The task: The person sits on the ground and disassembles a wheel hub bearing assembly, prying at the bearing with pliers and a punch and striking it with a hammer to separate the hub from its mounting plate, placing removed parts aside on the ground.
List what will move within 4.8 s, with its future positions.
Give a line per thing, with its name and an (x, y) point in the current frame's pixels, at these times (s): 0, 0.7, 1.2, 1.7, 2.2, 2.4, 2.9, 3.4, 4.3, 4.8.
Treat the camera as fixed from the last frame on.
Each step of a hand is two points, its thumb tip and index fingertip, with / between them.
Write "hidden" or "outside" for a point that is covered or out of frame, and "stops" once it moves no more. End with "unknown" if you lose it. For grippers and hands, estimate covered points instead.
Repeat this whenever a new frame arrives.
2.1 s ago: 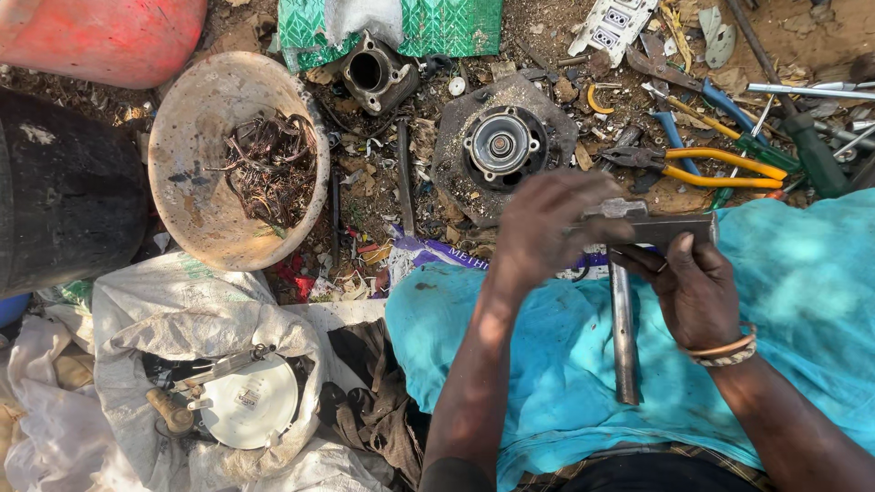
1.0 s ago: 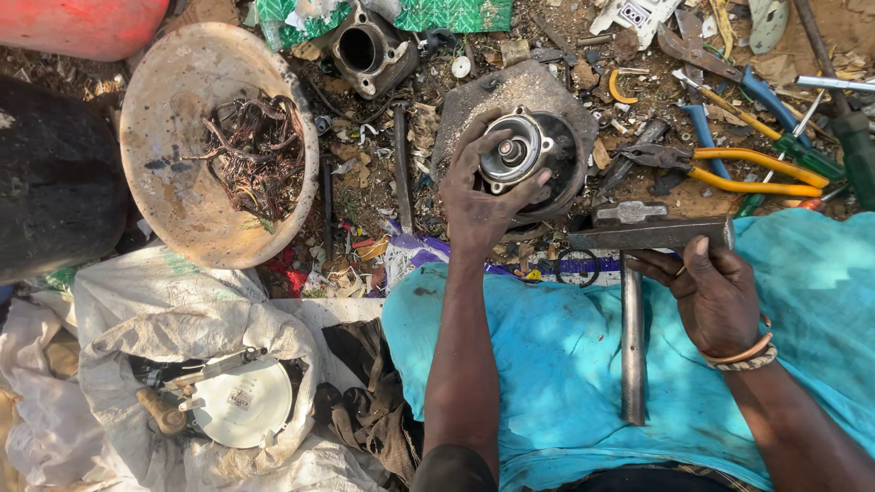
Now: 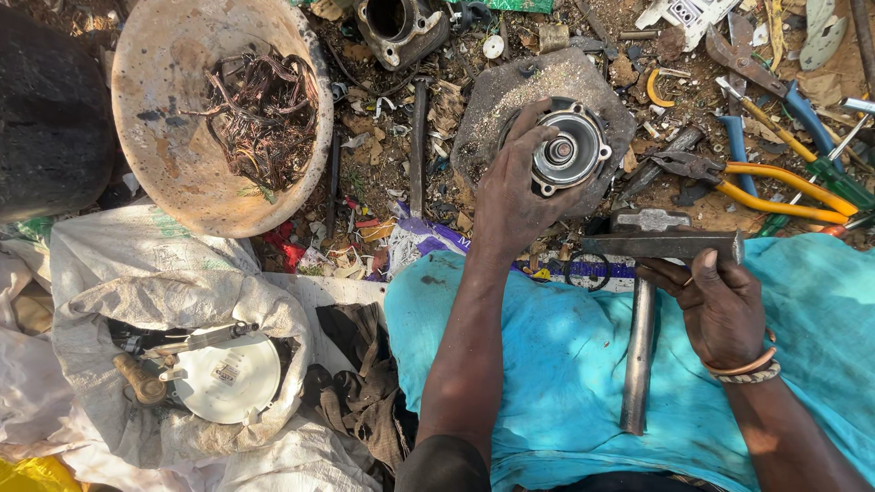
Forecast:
round metal hub bearing assembly: (561, 150) (551, 146) (558, 148) (556, 135) (566, 127) (568, 128) (571, 129) (572, 129) (576, 138) (563, 138)
flat steel chisel: (663, 247) (655, 248) (654, 249) (685, 252) (726, 224) (702, 175) (692, 166) (730, 217) (689, 130) (594, 29)
left hand: (587, 186)/(551, 132) (586, 176)/(546, 136) (588, 181)/(550, 148) (599, 152)/(537, 102) (617, 179)/(538, 70) (615, 185)/(548, 64) (609, 171)/(563, 69) (602, 159)/(560, 73) (642, 152)/(632, 98) (611, 71)/(600, 51)
right hand: (710, 255)/(678, 241) (700, 257)/(669, 246) (697, 259)/(667, 242) (738, 270)/(704, 244) (771, 256)/(751, 213) (731, 206)/(731, 163) (709, 198)/(722, 159) (746, 243)/(752, 213) (703, 152)/(782, 108) (667, 251)/(677, 227)

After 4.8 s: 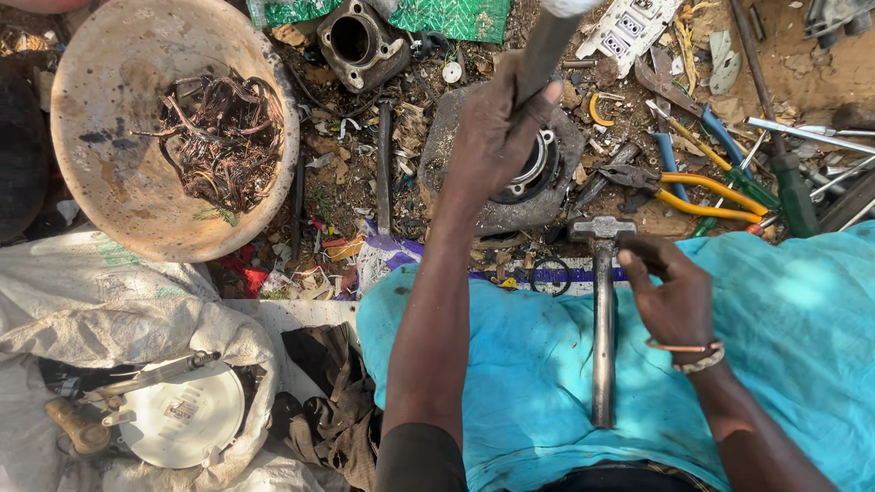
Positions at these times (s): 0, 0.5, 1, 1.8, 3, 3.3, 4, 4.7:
flat steel chisel: (541, 57) (656, 123) (695, 150) (701, 144) (685, 142) (684, 143) (685, 145) (653, 139)
metal-handled hammer: (603, 314) (619, 316) (655, 316) (651, 314) (825, 301) (778, 306) (753, 295) (748, 307)
left hand: (558, 94)/(548, 76) (675, 134)/(692, 86) (733, 159)/(723, 125) (743, 128)/(742, 104) (734, 137)/(735, 96) (730, 146)/(730, 105) (731, 152)/(728, 109) (705, 128)/(704, 101)
right hand: (619, 255)/(625, 233) (604, 286)/(612, 273) (644, 267)/(643, 283) (648, 265)/(639, 271) (843, 272)/(869, 236) (799, 287)/(839, 239) (750, 289)/(783, 240) (730, 304)/(765, 269)

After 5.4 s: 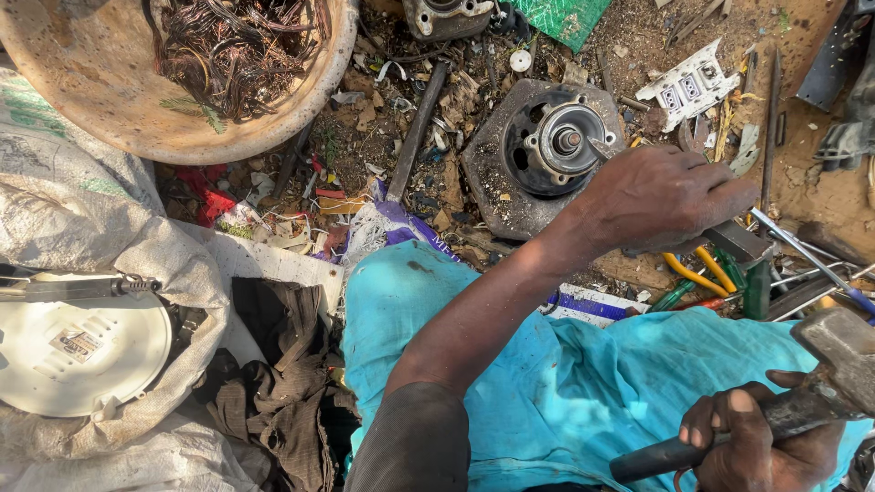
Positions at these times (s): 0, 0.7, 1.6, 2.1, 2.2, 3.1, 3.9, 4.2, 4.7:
round metal hub bearing assembly: (562, 141) (562, 141) (562, 141) (562, 141) (562, 141) (562, 141) (539, 131) (541, 134) (561, 159)
flat steel chisel: (684, 202) (678, 191) (671, 186) (672, 178) (674, 177) (678, 172) (511, 83) (524, 89) (532, 122)
metal-handled hammer: (779, 413) (848, 390) (669, 362) (681, 361) (686, 362) hidden (644, 372) (639, 366) (639, 366)
left hand: (725, 203)/(747, 184) (716, 198)/(733, 174) (720, 194)/(739, 169) (726, 190)/(741, 157) (726, 184)/(740, 157) (736, 180)/(745, 148) (548, 107)/(513, 80) (542, 122)/(524, 103) (539, 159)/(528, 143)
right hand: (738, 387)/(784, 373) (813, 411)/(854, 395) (647, 358)/(653, 340) (659, 354)/(668, 334) (661, 353)/(670, 333) (834, 401)/outside (616, 343)/(618, 339) (622, 300)/(651, 265) (545, 221)/(621, 124)

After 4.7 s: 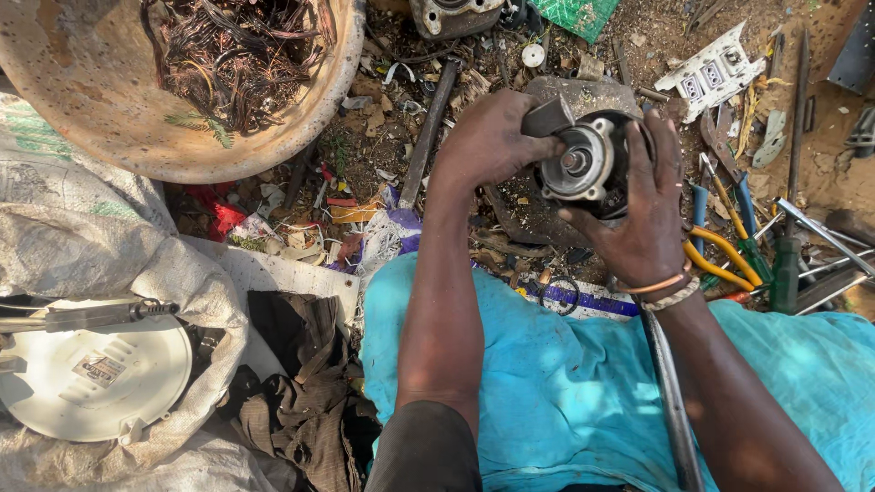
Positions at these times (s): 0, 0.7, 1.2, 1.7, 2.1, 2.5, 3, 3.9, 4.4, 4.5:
round metal hub bearing assembly: (582, 161) (595, 154) (590, 160) (591, 191) (591, 191) (591, 191) (591, 191) (575, 190) (530, 152) (556, 165)
flat steel chisel: (545, 118) (565, 107) (556, 111) (391, 103) (385, 114) (320, 135) (308, 151) (512, 198) (420, 161) (446, 172)
left hand: (554, 156)/(541, 139) (584, 140)/(563, 100) (577, 147)/(565, 121) (424, 118)/(402, 107) (379, 129)/(370, 122) (331, 149)/(314, 147) (333, 149)/(318, 141) (545, 228)/(533, 141) (495, 178)/(443, 102) (515, 193)/(470, 113)
right hand: (562, 220)/(641, 117) (535, 209)/(605, 132) (532, 213)/(607, 130) (620, 276)/(667, 241) (646, 316)/(659, 301) (615, 335)/(623, 312) (571, 340)/(578, 315) (594, 235)/(616, 197) (577, 233)/(599, 196) (577, 232)/(599, 196)

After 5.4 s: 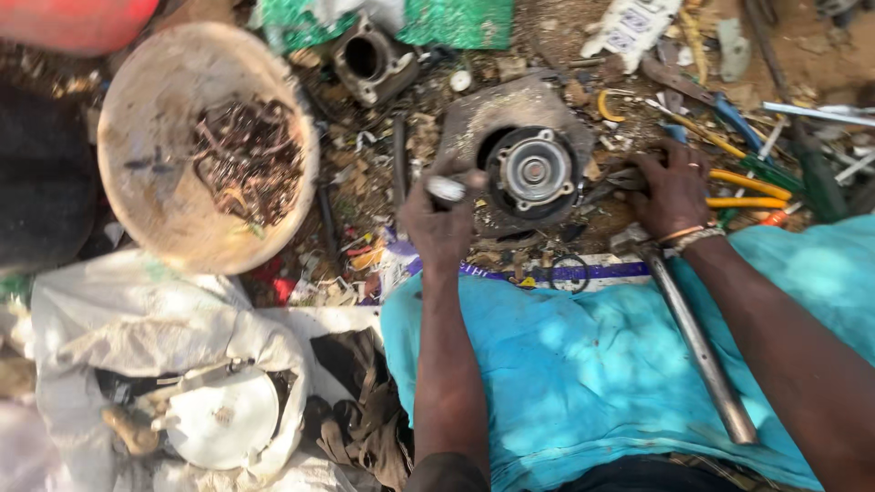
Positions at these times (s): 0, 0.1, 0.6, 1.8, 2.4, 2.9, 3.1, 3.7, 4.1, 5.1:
round metal hub bearing assembly: (532, 171) (532, 171) (532, 171) (532, 171) (532, 171) (532, 171) (533, 170) (539, 165) (543, 164) (573, 153)
flat steel chisel: (446, 190) (393, 192) (295, 235) (446, 198) (424, 195) (473, 185) (511, 199) (524, 196) (531, 193) (435, 149)
dark steel ring spanner: hidden hidden hidden hidden hidden hidden hidden outside outside (610, 73)
long green-handled screwdriver: (793, 120) (793, 120) (793, 120) (793, 120) (793, 120) (793, 120) (793, 120) (730, 151) (717, 145) (717, 145)
left hand: (480, 177)/(454, 154) (420, 172)/(402, 163) (300, 204)/(320, 213) (474, 215)/(455, 195) (438, 192)/(430, 184) (519, 182)/(464, 142) (562, 209)/(501, 137) (566, 200)/(517, 126) (572, 196)/(525, 123) (448, 119)/(446, 126)
right hand: (612, 192)/(617, 151) (613, 190)/(622, 149) (629, 184)/(648, 148) outside (810, 148)/(807, 141) (816, 150)/(818, 134) (840, 148)/(829, 117) (770, 165)/(745, 136) outside (636, 42)/(625, 34)

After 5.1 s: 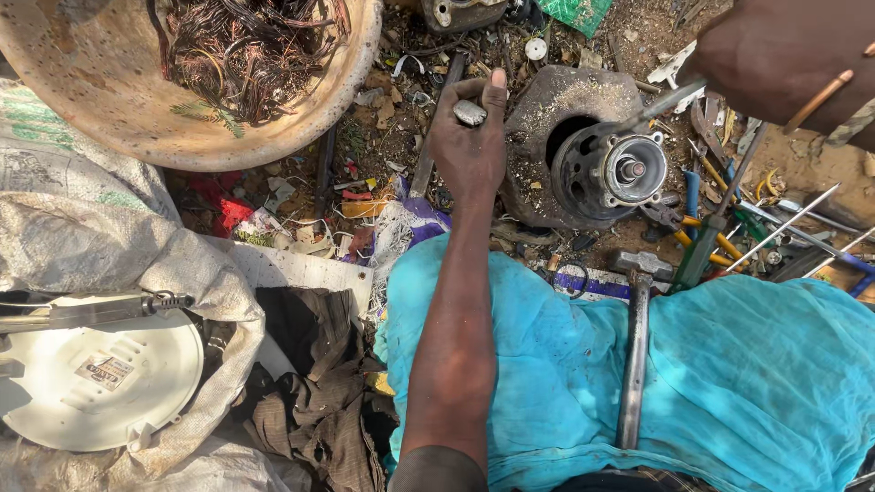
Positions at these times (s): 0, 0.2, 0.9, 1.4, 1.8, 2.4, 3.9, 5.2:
round metal hub bearing assembly: (615, 169) (615, 169) (615, 169) (619, 170) (615, 165) (586, 152) (579, 132) (589, 142)
flat steel chisel: (469, 113) (474, 113) (529, 127) (549, 159) (556, 131) (528, 131) (521, 118) (528, 133)
dark steel ring spanner: (659, 107) (642, 112) (594, 128) (623, 130) (628, 123) hidden hidden hidden
left hand: (502, 86)/(487, 93) (505, 87)/(491, 92) (563, 115)/(542, 108) (583, 202)/(557, 119) (580, 140)/(564, 107) (549, 130)/(530, 123) (533, 116)/(527, 94) (552, 132)/(545, 102)
right hand: (699, 87)/(686, 76) (688, 106)/(673, 93) (607, 109)/(626, 92) (630, 104)/(663, 108) (644, 105)/(647, 120) (593, 193)/(617, 170) (609, 151)/(626, 118) (602, 178)/(623, 164)

